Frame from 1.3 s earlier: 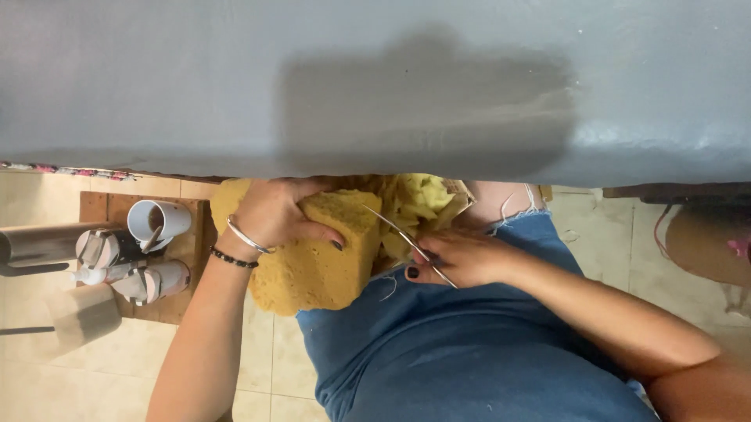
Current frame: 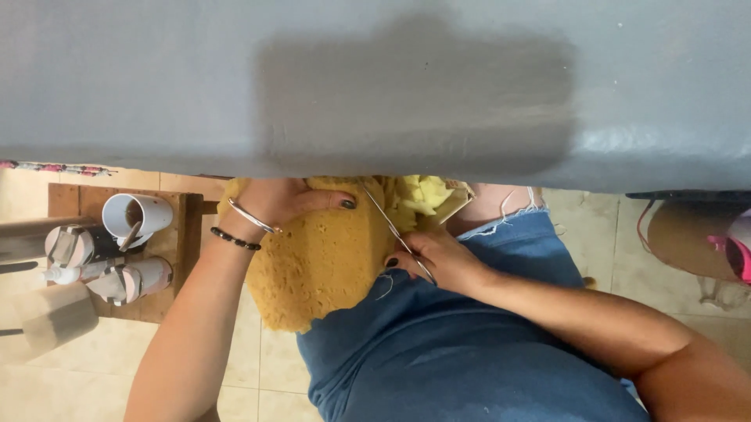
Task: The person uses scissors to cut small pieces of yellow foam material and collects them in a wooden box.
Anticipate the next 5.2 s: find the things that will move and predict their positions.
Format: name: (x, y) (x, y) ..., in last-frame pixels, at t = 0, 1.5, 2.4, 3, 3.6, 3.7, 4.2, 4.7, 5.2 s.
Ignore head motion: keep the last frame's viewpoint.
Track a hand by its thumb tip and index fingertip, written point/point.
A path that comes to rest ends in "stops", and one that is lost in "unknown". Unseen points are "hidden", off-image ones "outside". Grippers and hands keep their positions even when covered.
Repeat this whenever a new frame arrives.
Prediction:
large yellow foam piece: (312, 252) (322, 255) (316, 264) (299, 269) (330, 262) (329, 260) (298, 254) (313, 249) (307, 250)
metal scissors: (399, 237) (403, 230) (409, 212) (414, 208) (419, 201) (419, 200) (414, 201) stops
left hand: (350, 207)/(343, 162) (352, 224)/(342, 192) (352, 197)/(346, 156) (338, 211)/(317, 195) (368, 194)/(358, 172) (366, 193)/(353, 168) (342, 212)/(333, 190) (354, 213)/(344, 181) (349, 219)/(341, 190)
right hand: (389, 260)/(404, 269) (393, 252)/(410, 255) (410, 242)/(432, 233) (417, 236)/(428, 243) (411, 232)/(438, 224) (413, 231)/(442, 225) (420, 232)/(431, 237) (409, 242)/(424, 228) (417, 235)/(431, 241)

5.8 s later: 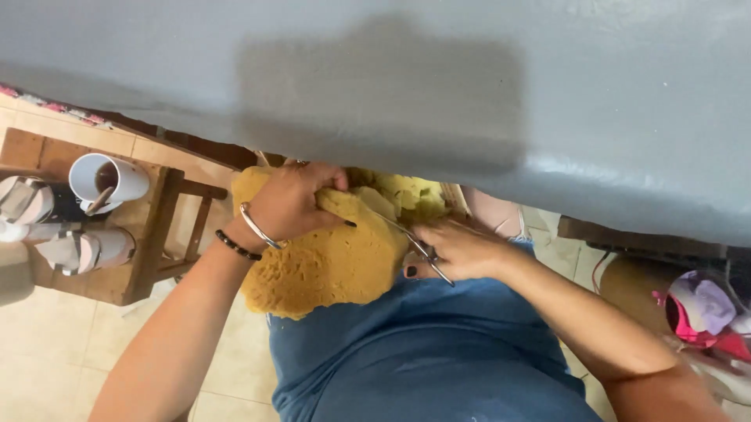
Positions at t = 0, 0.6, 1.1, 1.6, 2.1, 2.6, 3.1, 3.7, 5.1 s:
large yellow foam piece: (319, 246) (324, 246) (307, 239) (327, 212) (326, 255) (298, 275) (290, 276) (300, 280) (305, 284)
metal scissors: (413, 240) (412, 238) (449, 228) (477, 240) (468, 257) (427, 257) (419, 247) (423, 248) (411, 238)
left hand: (344, 226)/(344, 188) (340, 223)/(336, 187) (333, 201)/(319, 151) (224, 158)/(214, 167) (241, 263)/(240, 258) (214, 297)/(211, 288) (209, 300)/(204, 293) (225, 296)/(215, 285) (228, 290)/(215, 276)
right hand: (410, 274)/(422, 251) (410, 265)/(424, 267) (442, 240)/(439, 253) (470, 252)/(440, 248) (456, 290)/(452, 274) (418, 284)/(434, 264) (415, 275)/(428, 282) (411, 280)/(437, 260) (409, 271)/(432, 275)

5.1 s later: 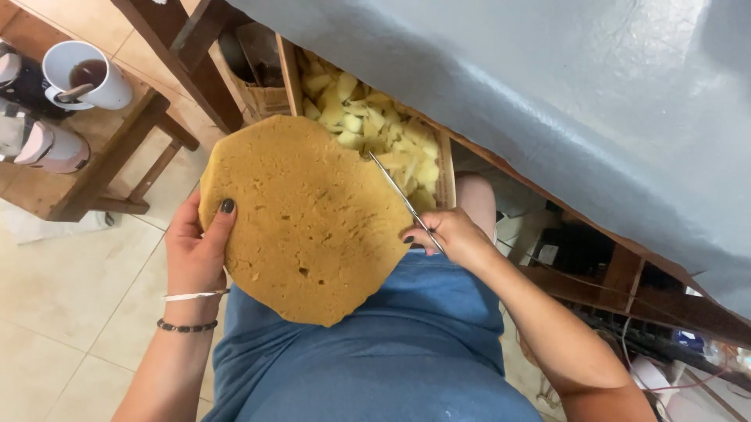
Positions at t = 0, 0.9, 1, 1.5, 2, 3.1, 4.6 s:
large yellow foam piece: (303, 219) (304, 220) (304, 221) (309, 221) (304, 216) (295, 207) (293, 206)
metal scissors: (410, 207) (407, 212) (408, 208) (423, 237) (412, 221) (414, 220) (424, 255)
left hand: (229, 199)/(216, 183) (232, 197)/(219, 181) (233, 196)/(220, 180) (238, 199)/(231, 186) (230, 194)/(220, 182) (217, 194)/(210, 183) (220, 192)/(214, 179)
right hand: (400, 236)/(419, 246) (392, 240)/(413, 248) (399, 236)/(416, 247) (417, 266)/(428, 248) (401, 248)/(418, 257) (404, 247)/(414, 258) (415, 286)/(424, 265)

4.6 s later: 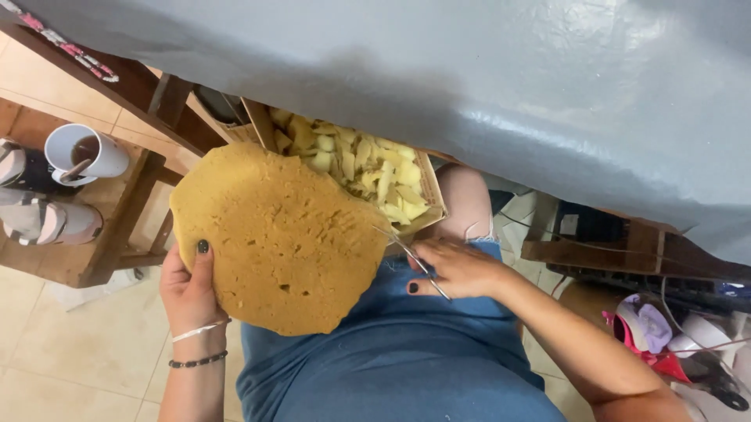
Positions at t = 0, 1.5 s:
metal scissors: (414, 258) (389, 236)
left hand: (203, 239)/(196, 227) (217, 256)/(209, 236)
right hand: (409, 291)/(419, 267) (386, 267)/(399, 266)

